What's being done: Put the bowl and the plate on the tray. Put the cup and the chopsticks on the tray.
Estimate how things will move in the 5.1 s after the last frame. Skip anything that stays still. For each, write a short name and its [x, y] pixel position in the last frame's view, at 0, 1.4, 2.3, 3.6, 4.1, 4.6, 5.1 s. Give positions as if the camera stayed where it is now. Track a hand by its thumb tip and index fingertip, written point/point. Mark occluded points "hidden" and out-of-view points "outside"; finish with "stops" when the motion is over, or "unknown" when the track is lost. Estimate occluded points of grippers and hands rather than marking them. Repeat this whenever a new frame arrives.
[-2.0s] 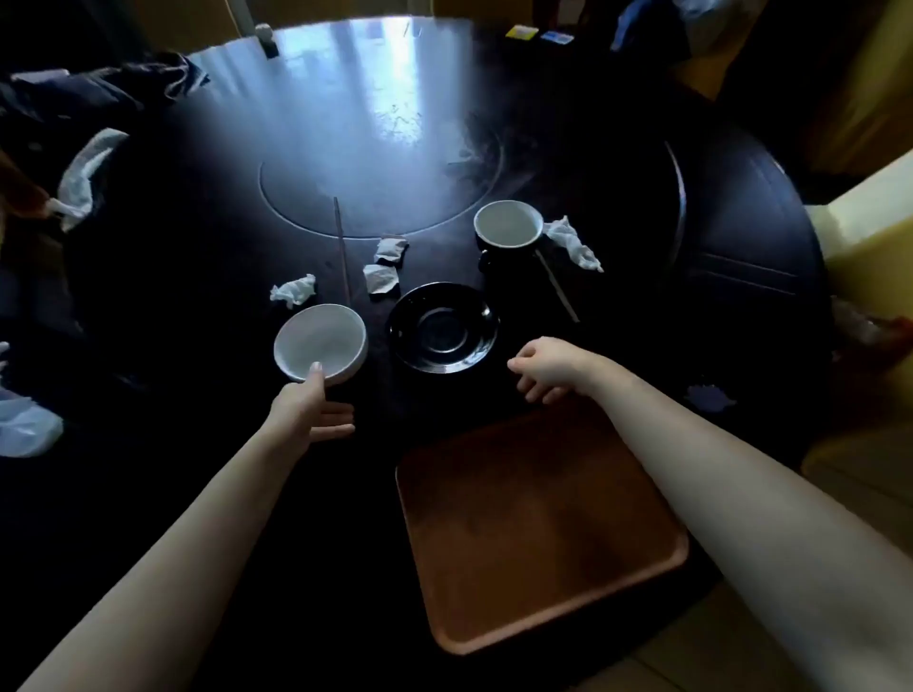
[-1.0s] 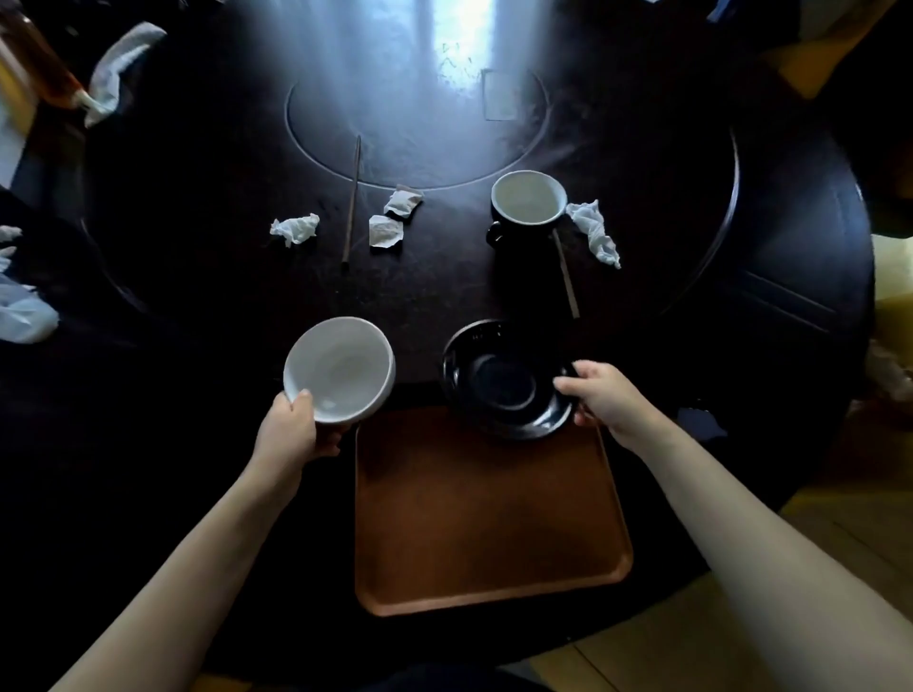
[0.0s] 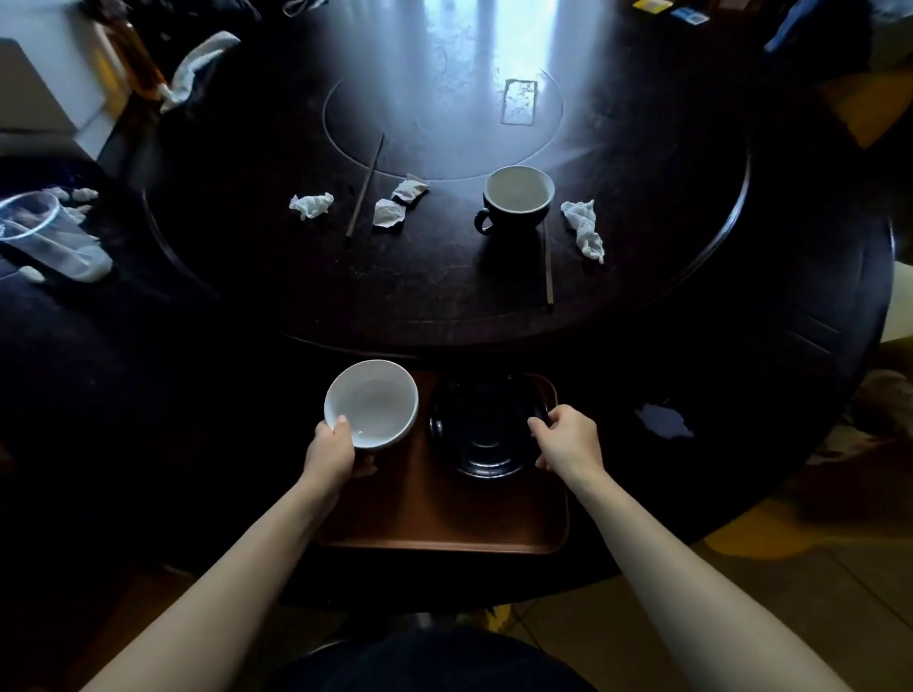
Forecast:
black saucer plate: [488, 427] [499, 470] stops
black cup with white interior: [518, 197] [516, 193] [284, 199] [333, 222] [346, 263] [471, 393] [496, 406]
dark chopstick: [548, 263] [544, 240] [347, 145] [499, 133] [490, 138] [531, 300] [524, 336]
dark chopstick: [364, 187] [364, 187] [364, 187] [510, 118] [493, 136] [533, 302] [527, 338]
left hand: [340, 415]/[341, 422] [490, 217]/[494, 225] [258, 239]/[268, 238] [299, 245]/[316, 271] [306, 294]/[323, 315] [432, 434]/[438, 439] [448, 434]/[451, 432]
right hand: [535, 418]/[543, 422] [545, 268]/[561, 259] [372, 180]/[375, 178] [466, 212]/[455, 210] [473, 238]/[460, 239] [553, 372]/[544, 377] [547, 402]/[543, 393]

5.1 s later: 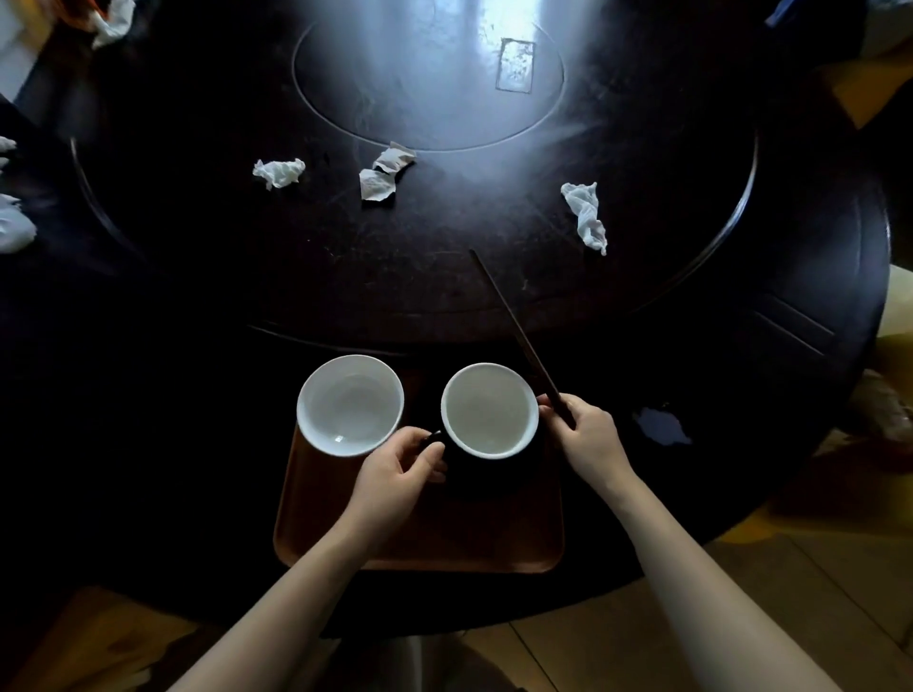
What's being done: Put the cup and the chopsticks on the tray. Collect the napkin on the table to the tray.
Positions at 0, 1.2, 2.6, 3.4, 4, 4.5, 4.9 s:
white bowl: [349, 405] [349, 405] [330, 448] [349, 411] [364, 433] stops
black cup with white interior: [489, 414] [475, 437] stops
dark chopstick: [519, 334] [523, 384] [465, 378] [472, 375] hidden hidden hidden
dark chopstick: [522, 337] [523, 385] [465, 380] [472, 377] hidden hidden hidden
small crumpled napkin: [278, 173] [278, 173] [278, 173] [278, 173] [278, 173] [278, 173] [299, 171]
left hand: [436, 445]/[440, 445] [397, 473]/[391, 470] [313, 479]/[318, 473] [335, 437]/[337, 435] [287, 261]/[272, 253] [268, 169]/[268, 148] [300, 167]/[295, 154]
right hand: [542, 408]/[538, 396] [574, 399]/[568, 380] [519, 409]/[510, 393] [511, 392]/[517, 394] [499, 297]/[503, 303] [395, 168]/[419, 179] [386, 180]/[395, 169]

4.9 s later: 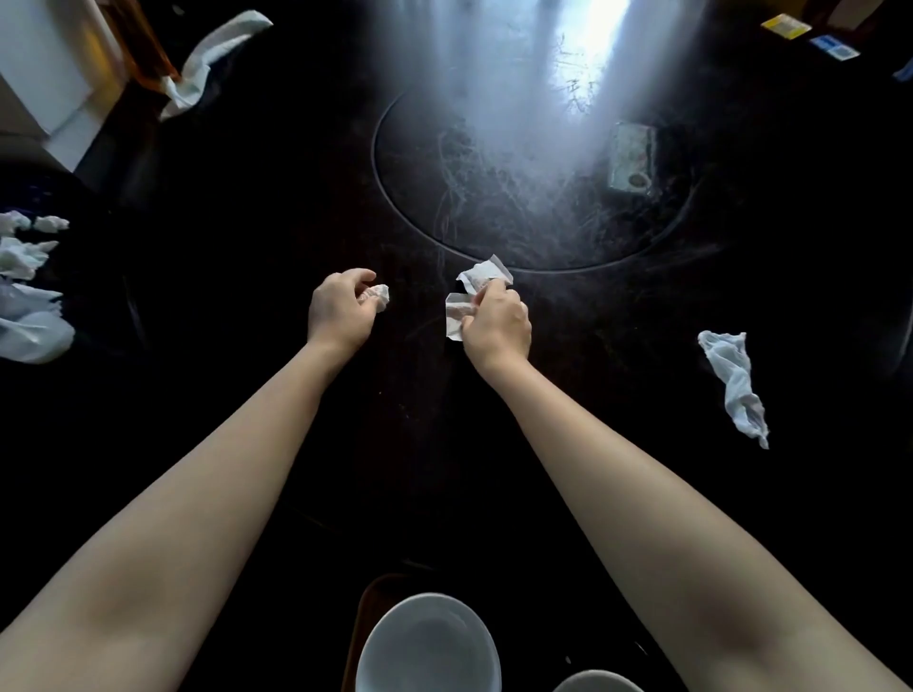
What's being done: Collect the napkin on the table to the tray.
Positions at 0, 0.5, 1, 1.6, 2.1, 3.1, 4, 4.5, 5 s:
small crumpled napkin: [375, 297] [401, 318] [399, 318] hidden hidden hidden hidden outside outside
flat squarish napkin: [458, 317] [463, 332] [470, 286] [516, 330] [619, 397] [703, 540] outside outside outside
stained crumpled napkin: [485, 274] [485, 274] [490, 270] [504, 316] [594, 381] hidden hidden hidden outside
long twisted napkin: [736, 384] [736, 384] [736, 384] [736, 384] [736, 384] [701, 526] outside outside outside
left hand: [376, 293]/[371, 271] [398, 319]/[398, 309] [399, 316]/[402, 307] [499, 342]/[515, 317] [616, 397]/[612, 372] [723, 541]/[733, 527] outside outside outside
right hand: [477, 309]/[487, 294] [485, 315]/[479, 307] [486, 270]/[503, 254] [529, 316]/[531, 320] [650, 366]/[648, 387] [788, 567]/[761, 523] outside outside outside

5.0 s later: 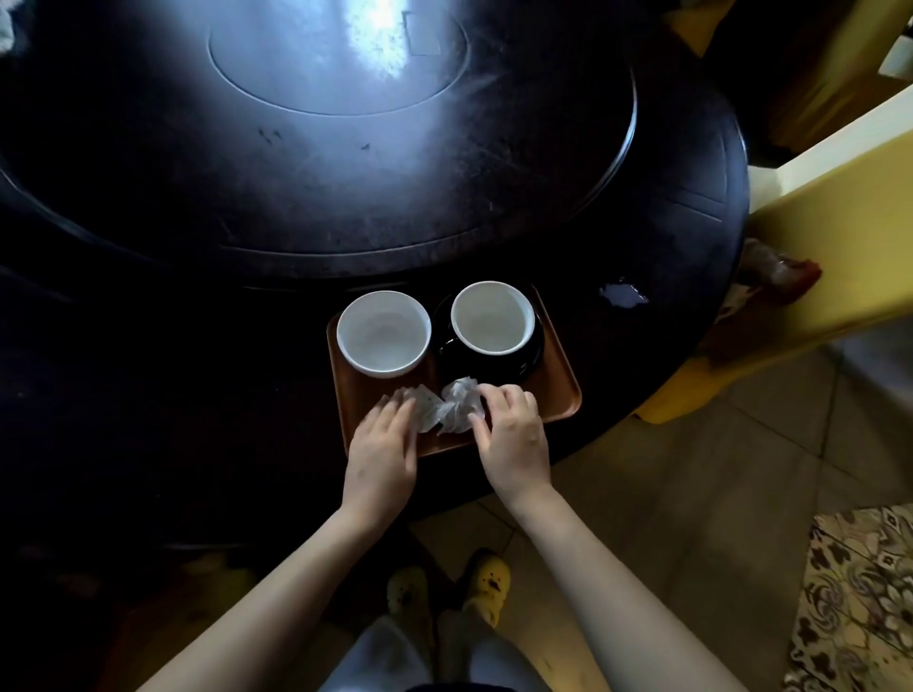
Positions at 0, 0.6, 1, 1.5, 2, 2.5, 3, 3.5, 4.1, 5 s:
long twisted napkin: [465, 399] [471, 398] [507, 373] [587, 349] [638, 330] [610, 267] [622, 301] [606, 330] [585, 293] [618, 285]
left hand: [415, 426]/[408, 396] [427, 463]/[408, 423] [499, 390]/[491, 348] [603, 341]/[608, 337] [658, 323]/[665, 318] [626, 347]/[597, 317] [620, 359]/[592, 330] [620, 362]/[590, 328] [621, 363]/[587, 337] [622, 365]/[587, 337]
right hand: [472, 415]/[479, 388] [483, 391]/[485, 391] [526, 359]/[527, 349] [635, 327]/[622, 323] [655, 330]/[655, 309] [639, 258]/[631, 251] [649, 288]/[641, 286] [629, 328]/[621, 321] [610, 283]/[602, 282] [636, 276]/[633, 271]

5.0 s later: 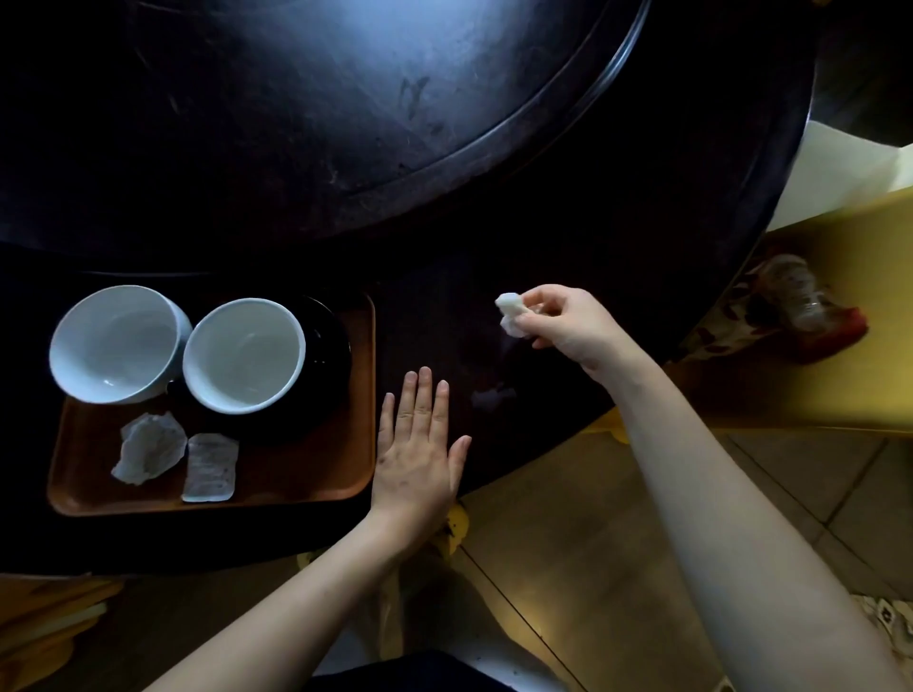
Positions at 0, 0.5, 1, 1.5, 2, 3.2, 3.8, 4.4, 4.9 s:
long twisted napkin: [512, 312] [499, 313] [481, 429] [554, 309] [488, 474] [524, 458] [390, 408] [253, 465] [249, 467]
left hand: [461, 433]/[433, 382] [461, 432]/[433, 381] [461, 461]/[423, 409] [461, 463]/[425, 408] [465, 462]/[425, 408] [465, 465]/[429, 409] [333, 506]/[348, 471] [119, 490]/[132, 468] [76, 413]/[72, 379]
right hand: [511, 315]/[509, 306] [509, 323]/[507, 306] [500, 432]/[486, 423] [569, 314]/[563, 302] [507, 477]/[495, 476] [539, 457]/[526, 457] [386, 410]/[395, 404] [258, 477]/[245, 464] [244, 478]/[243, 467]

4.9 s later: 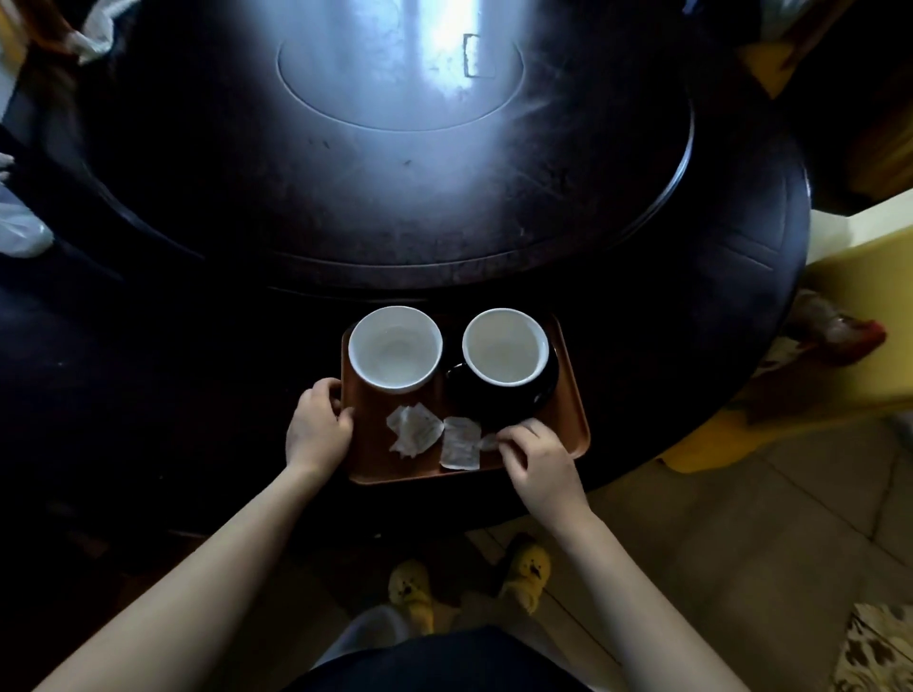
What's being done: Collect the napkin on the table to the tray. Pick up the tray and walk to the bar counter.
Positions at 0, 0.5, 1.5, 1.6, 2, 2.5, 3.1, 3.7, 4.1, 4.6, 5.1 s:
white bowl: [395, 348] [395, 348] [395, 348] [395, 348] [395, 348] [399, 366] [489, 298] [820, 410] outside hidden hidden
black saucer plate: [509, 395] [509, 395] [509, 395] [509, 395] [509, 395] [510, 410] [603, 385] [850, 586] outside hidden hidden
black cup with white interior: [505, 350] [505, 350] [505, 350] [505, 350] [505, 350] [516, 359] [637, 327] outside outside hidden hidden
dark chopstick: hidden hidden hidden hidden hidden [518, 319] [688, 287] outside hidden hidden hidden
dark chopstick: hidden hidden hidden hidden hidden [518, 322] [688, 289] outside hidden hidden hidden
small crumpled napkin: [407, 434] [407, 434] [407, 434] [407, 434] [407, 434] [410, 440] [482, 388] [704, 490] outside outside hidden
flat squarish napkin: [461, 444] [461, 444] [461, 444] [461, 444] [461, 444] [466, 449] [541, 419] [736, 571] outside outside hidden
stained crumpled napkin: [422, 427] [422, 427] [422, 427] [422, 427] [422, 427] [427, 432] [502, 384] [729, 505] outside outside hidden
long twisted napkin: [489, 444] [503, 446] [503, 446] [503, 446] [503, 446] [512, 453] [592, 441] [785, 651] outside outside hidden
brown tray: [459, 399] [459, 399] [459, 399] [459, 399] [461, 403] [471, 403] [564, 369] [817, 550] outside hidden hidden
left hand: [352, 407]/[339, 383] [346, 382]/[335, 382] [339, 377]/[332, 382] [348, 388]/[339, 394] [342, 384]/[340, 396] [353, 381]/[355, 394] [435, 305]/[442, 302] [697, 354]/[683, 371] outside outside unknown
right hand: [504, 444]/[497, 438] [567, 375]/[575, 376] [566, 371]/[576, 376] [560, 372]/[574, 378] [567, 366]/[576, 379] [583, 368]/[584, 387] [707, 368]/[696, 352] outside outside unknown

